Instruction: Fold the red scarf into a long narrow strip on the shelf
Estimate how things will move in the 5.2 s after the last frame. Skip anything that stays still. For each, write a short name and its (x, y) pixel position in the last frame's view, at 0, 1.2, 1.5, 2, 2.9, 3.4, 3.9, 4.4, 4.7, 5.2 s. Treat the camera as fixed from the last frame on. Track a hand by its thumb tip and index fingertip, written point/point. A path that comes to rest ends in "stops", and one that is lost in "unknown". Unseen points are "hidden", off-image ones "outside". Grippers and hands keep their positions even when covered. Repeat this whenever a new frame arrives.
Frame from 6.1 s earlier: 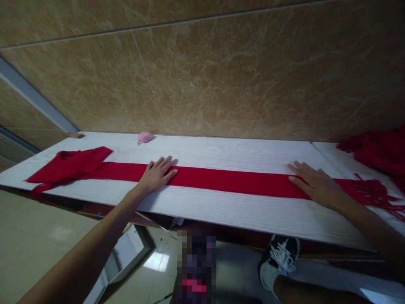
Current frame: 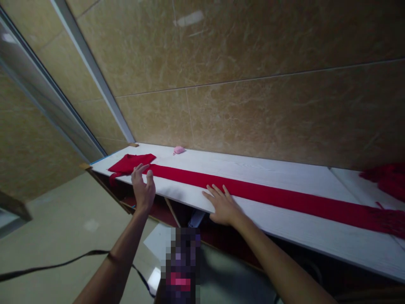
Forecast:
left hand: (148, 172)/(148, 167) (172, 181)/(168, 173) (172, 181)/(168, 174) (173, 181)/(169, 174) (167, 188)/(167, 186) (176, 200)/(178, 201) unknown
right hand: (213, 217)/(202, 192) (211, 216)/(202, 192) (212, 216)/(202, 192) (211, 216)/(202, 192) (205, 215)/(202, 190) (317, 207)/(315, 192) (316, 209)/(314, 195) (312, 206)/(311, 194) stops

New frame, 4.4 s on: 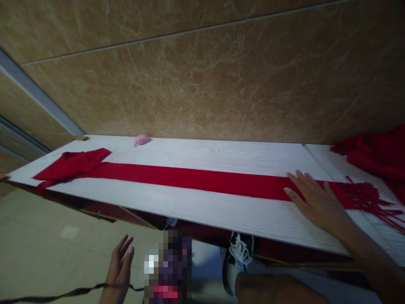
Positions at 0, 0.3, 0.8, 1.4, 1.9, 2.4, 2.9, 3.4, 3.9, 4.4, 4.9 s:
long red fringed scarf: (199, 179) (199, 179) (199, 179) (199, 179) (199, 179) (199, 179) (179, 178) (185, 175) stops
left hand: (131, 246)/(127, 236) (133, 246)/(130, 237) (136, 183)/(129, 181) (156, 101)/(156, 105) (186, 184)/(195, 172) (190, 180)/(197, 168) (239, 195)/(243, 193) (241, 194)/(239, 195) (238, 195)/(239, 197) (240, 196)/(249, 182) (235, 196)/(244, 182)
right hand: (288, 190)/(287, 176) (287, 190)/(286, 176) (287, 192)/(286, 177) (288, 191)/(284, 178) (288, 190)/(283, 177) (290, 189)/(286, 176) (260, 195)/(255, 190) (259, 194)/(256, 196) (259, 198)/(258, 202) (268, 187)/(265, 173) (253, 181)/(249, 168)

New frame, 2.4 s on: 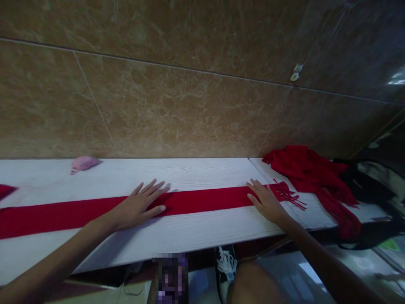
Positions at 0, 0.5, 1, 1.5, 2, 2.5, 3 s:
long red fringed scarf: (146, 207) (153, 205) (161, 200) stops
left hand: (166, 206)/(171, 190) (216, 209)/(219, 206) (218, 208)/(216, 209) (216, 210)/(216, 210) (216, 210)/(221, 195) (213, 211)/(217, 196) (212, 210)/(216, 194)
right hand: (249, 194)/(244, 184) (231, 204)/(227, 201) (231, 203)/(229, 206) (231, 207)/(231, 211) (234, 195)/(230, 184) (224, 193)/(219, 182) (214, 201)/(211, 186)

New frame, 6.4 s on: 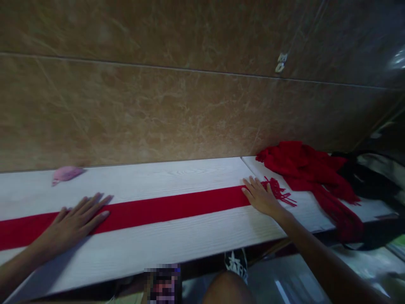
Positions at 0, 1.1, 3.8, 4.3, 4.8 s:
right hand: (245, 190)/(244, 180) (202, 198)/(196, 189) unknown

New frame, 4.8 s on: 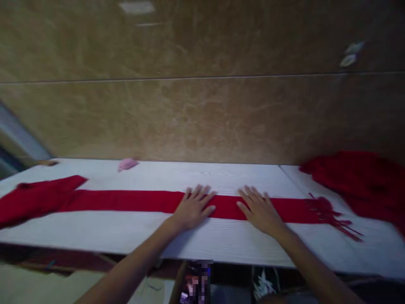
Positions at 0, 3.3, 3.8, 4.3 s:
long red fringed scarf: (184, 203) (157, 211) (159, 211) (178, 210)
left hand: (216, 206)/(217, 192) (26, 196)/(26, 201) (62, 202)/(77, 194) (82, 182)/(87, 182)

